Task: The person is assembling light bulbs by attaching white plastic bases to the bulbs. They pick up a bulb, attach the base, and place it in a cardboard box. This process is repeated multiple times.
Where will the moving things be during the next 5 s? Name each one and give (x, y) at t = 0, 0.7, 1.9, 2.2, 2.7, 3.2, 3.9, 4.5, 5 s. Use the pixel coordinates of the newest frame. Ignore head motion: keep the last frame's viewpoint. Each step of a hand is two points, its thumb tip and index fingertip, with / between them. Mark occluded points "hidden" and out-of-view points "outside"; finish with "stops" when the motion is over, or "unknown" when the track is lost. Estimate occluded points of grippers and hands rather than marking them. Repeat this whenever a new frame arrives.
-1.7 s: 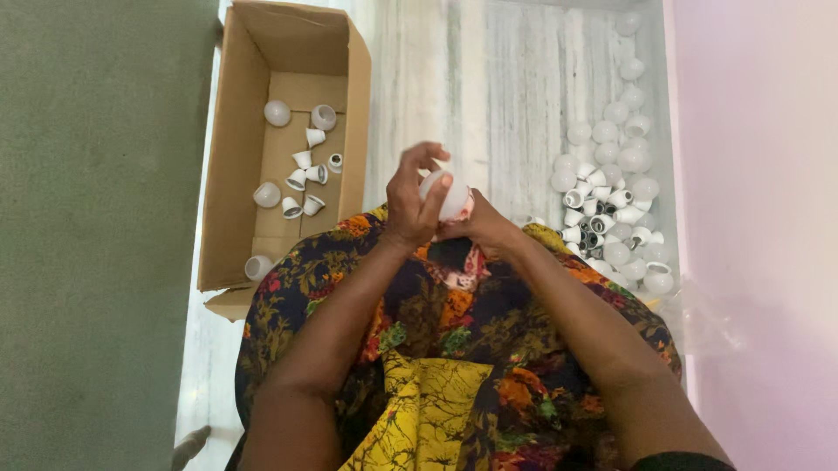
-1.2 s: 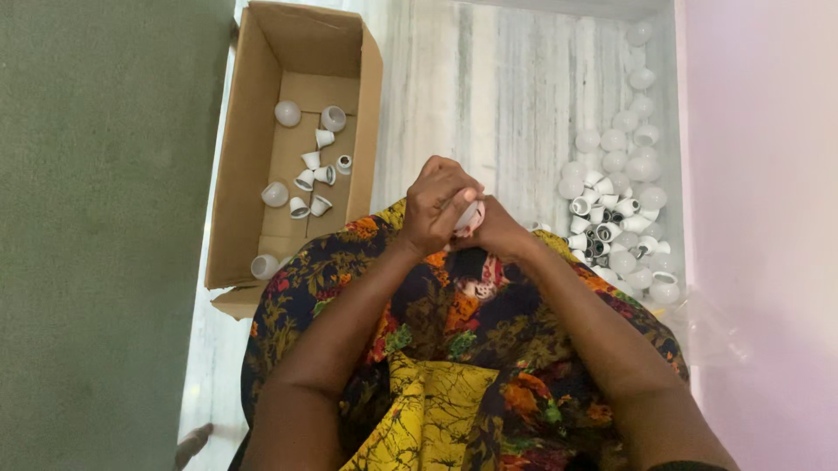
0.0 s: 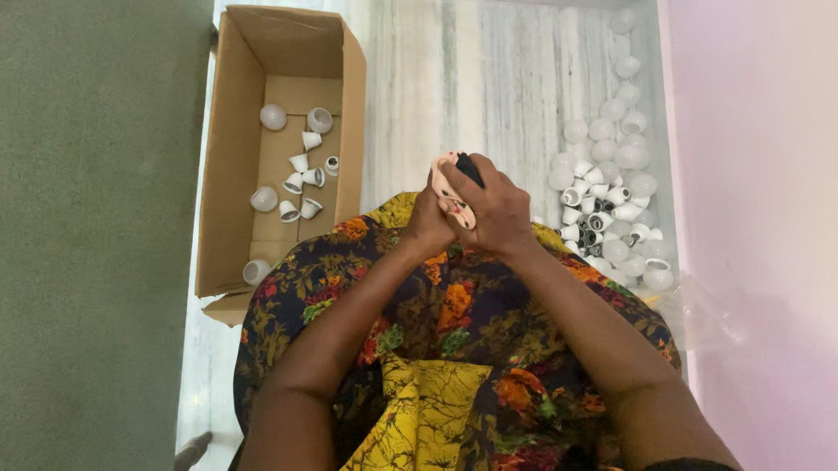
pink and black patterned cloth: (454, 187) (457, 182) (467, 182) (474, 174) (480, 170) (480, 171) (473, 187) (486, 183) (456, 180)
white LED bulb: hidden hidden (457, 200) (462, 192) (468, 193) (467, 194) (462, 202) (468, 194) (449, 171)
left hand: (480, 212)/(458, 158) (465, 212)/(456, 179) (477, 212)/(466, 205) (456, 195)/(445, 190) (458, 198)/(452, 188) (458, 200)/(453, 191) (472, 222)/(466, 205) (465, 195)/(456, 178) (468, 200)/(459, 193)
right hand: (439, 202)/(442, 160) (437, 197)/(441, 159) (451, 188)/(456, 170) (453, 172)/(453, 165) (459, 176)/(465, 165) (460, 177)/(462, 165) (454, 199)/(458, 177) (474, 165)/(462, 172) (458, 177)/(464, 156)

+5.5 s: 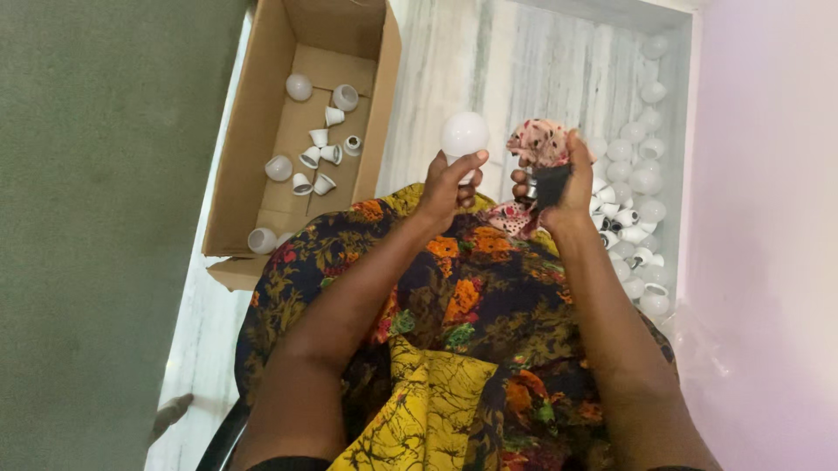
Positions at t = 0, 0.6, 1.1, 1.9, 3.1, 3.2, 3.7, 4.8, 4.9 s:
pink and black patterned cloth: (541, 160) (548, 150) (595, 166) (514, 212) (509, 193) (510, 193) (499, 206) (509, 194) (509, 192)
white LED bulb: (463, 140) (503, 161) (473, 142) (465, 146) (447, 132) (451, 133) (459, 138) (455, 132) (456, 131)
metal bulb cap: hidden hidden (503, 157) (497, 171) (491, 170) (493, 170) (496, 173) (489, 168) (490, 169)
left hand: (479, 155)/(476, 155) (516, 191)/(502, 151) (501, 168)/(488, 147) (493, 183)/(496, 160) (450, 144)/(484, 137) (454, 148)/(485, 139) (463, 152)/(495, 144) (464, 148)/(487, 139) (467, 150)/(487, 140)
right hand: (572, 131)/(531, 141) (558, 146)/(543, 135) (679, 120)/(600, 132) (498, 189)/(509, 162) (487, 184)/(508, 162) (487, 184)/(508, 163) (495, 187)/(507, 167) (485, 187)/(500, 167) (486, 185)/(500, 167)

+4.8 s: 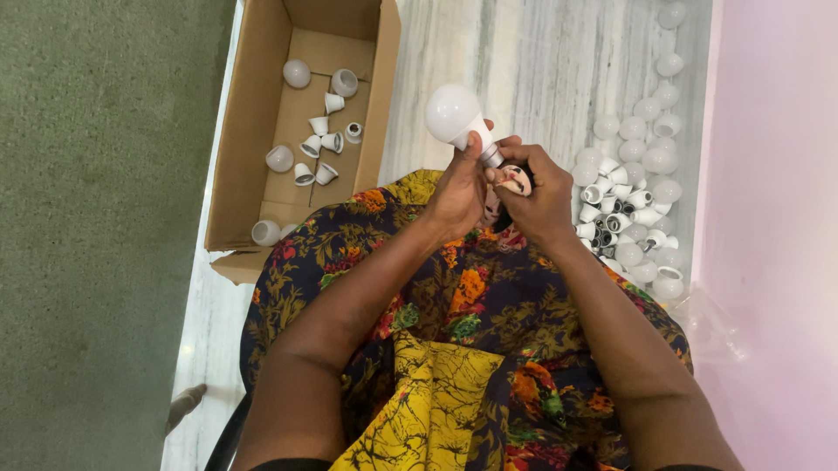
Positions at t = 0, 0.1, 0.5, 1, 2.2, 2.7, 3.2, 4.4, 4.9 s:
pink and black patterned cloth: (513, 182) (513, 181) (502, 217) (559, 181) (526, 194) (536, 159) (549, 155) (534, 197) (558, 165)
white LED bulb: (457, 118) (458, 117) (461, 119) (479, 128) (503, 185) (512, 152) (522, 143) (526, 153) (533, 144)
metal bulb cap: (492, 156) (494, 156) (494, 160) hidden hidden (476, 145) (483, 142) (498, 154) (478, 141)
left hand: (467, 135)/(491, 124) (469, 137)/(491, 125) (470, 138)/(496, 128) (495, 154)/(486, 150) (506, 208)/(503, 183) (471, 154)/(471, 132) (476, 148)/(478, 127) (492, 163)/(506, 129) (491, 156)/(492, 128)
right hand: (488, 175)/(504, 154) (489, 174)/(504, 154) (500, 164)/(496, 161) (615, 118)/(590, 118) (500, 160)/(500, 153) (503, 161)/(523, 128) (523, 147)/(545, 120) (548, 138)/(538, 127) (542, 143)/(561, 118)

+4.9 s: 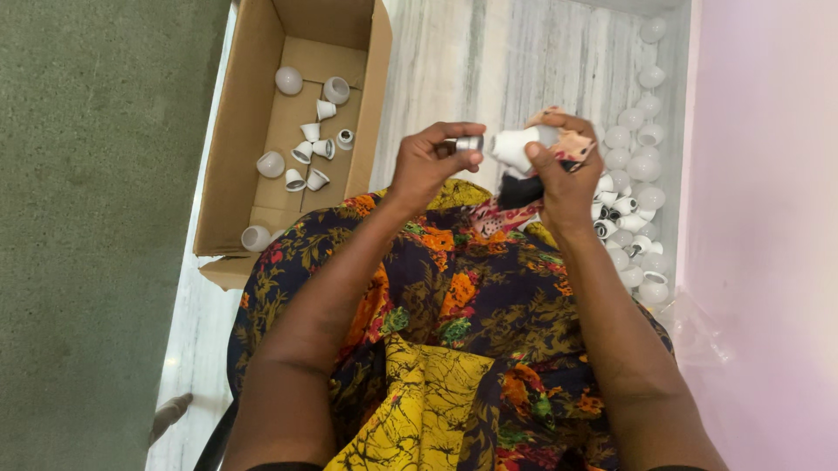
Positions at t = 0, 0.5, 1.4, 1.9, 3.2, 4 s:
pink and black patterned cloth: (547, 167) (587, 180) (609, 187) (578, 185) (566, 189) (503, 214)
white LED bulb: (522, 147) (573, 166) (587, 173) (481, 195) (481, 190) (471, 151)
metal bulb cap: (469, 144) (459, 169) (474, 196) (478, 184) (478, 180) (458, 110)
left hand: (482, 159)/(483, 132) (443, 172)/(461, 150) (461, 201)/(476, 178) (479, 192)/(487, 166) (485, 192)/(489, 166) (487, 165)/(483, 132)
right hand: (532, 146)/(550, 121) (529, 197)/(573, 156) (554, 214)/(590, 166) (520, 203)/(562, 163) (519, 196)/(557, 172) (532, 149)/(514, 143)

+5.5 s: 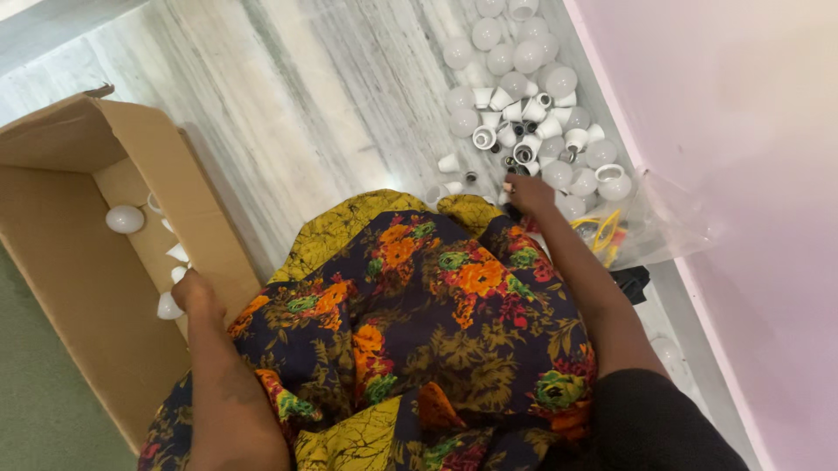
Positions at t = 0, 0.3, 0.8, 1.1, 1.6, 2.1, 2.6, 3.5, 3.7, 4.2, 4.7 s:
pink and black patterned cloth: (511, 203) (533, 177) (525, 168) (494, 182) (385, 230) (352, 298) (346, 216) (334, 242) (344, 212) (364, 235) (362, 267)
frosted bulb dome: hidden hidden hidden hidden (335, 189) (302, 254) (300, 215) (330, 213) (353, 223) (336, 224) hidden
white plastic bulb base: hidden hidden hidden hidden hidden hidden (319, 243) (355, 250) (364, 251) (344, 258) hidden
left hand: (199, 260)/(198, 266) (193, 261)/(197, 265) (191, 259)/(203, 267) (185, 253)/(194, 257) (299, 189)/(350, 167) (283, 279)/(294, 220) (251, 222)/(282, 195) (341, 219)/(360, 214) (327, 226)/(354, 219) (311, 235)/(337, 222) (327, 233)/(351, 229)
right hand: (511, 192)/(503, 178) (490, 168)/(483, 159) (472, 154)/(459, 121) (489, 163)/(489, 138) (342, 225)/(304, 157) (325, 270)/(311, 226) (350, 187)/(354, 167) (310, 203)/(295, 172) (319, 176)/(304, 177) (313, 204)/(310, 222) (309, 209)/(325, 203)

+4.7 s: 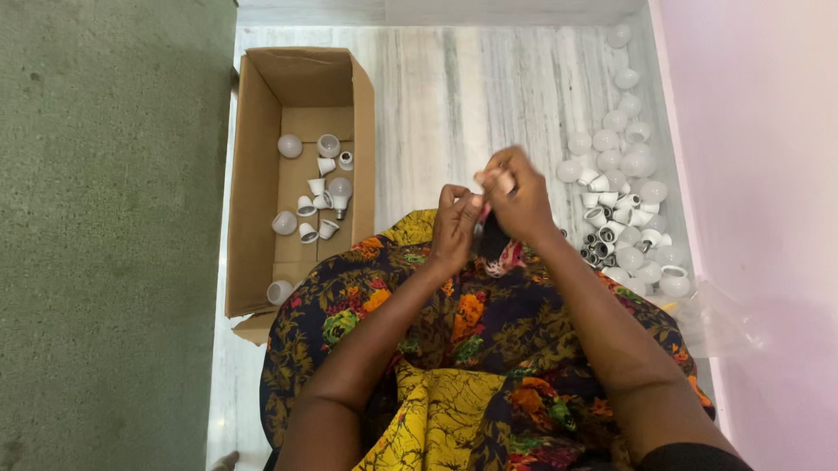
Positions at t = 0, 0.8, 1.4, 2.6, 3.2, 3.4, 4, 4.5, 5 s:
pink and black patterned cloth: (498, 233) (476, 223) (517, 216) (491, 211) (476, 215) (467, 248) (488, 214) (486, 227) (485, 230)
frosted bulb dome: hidden hidden (494, 187) (475, 206) (465, 228) (466, 225) (471, 217) (471, 215) (470, 224)
white plastic bulb base: hidden hidden (466, 208) (455, 213) (446, 225) (451, 237) (440, 206) (454, 219) (460, 223)
left hand: (475, 201)/(482, 211) (489, 214)/(486, 206) (494, 219)/(487, 205) (446, 189)/(451, 193) (434, 183)/(446, 199) (444, 186)/(445, 210) (428, 165)/(424, 190) (444, 180)/(438, 194) (456, 187)/(446, 200)
right hand: (482, 171)/(491, 174) (464, 190)/(461, 186) (512, 196)/(497, 159) (469, 234)/(473, 186) (453, 256)/(451, 208) (449, 264)/(447, 213) (461, 242)/(475, 178) (454, 242)/(462, 189) (457, 242)/(459, 197)

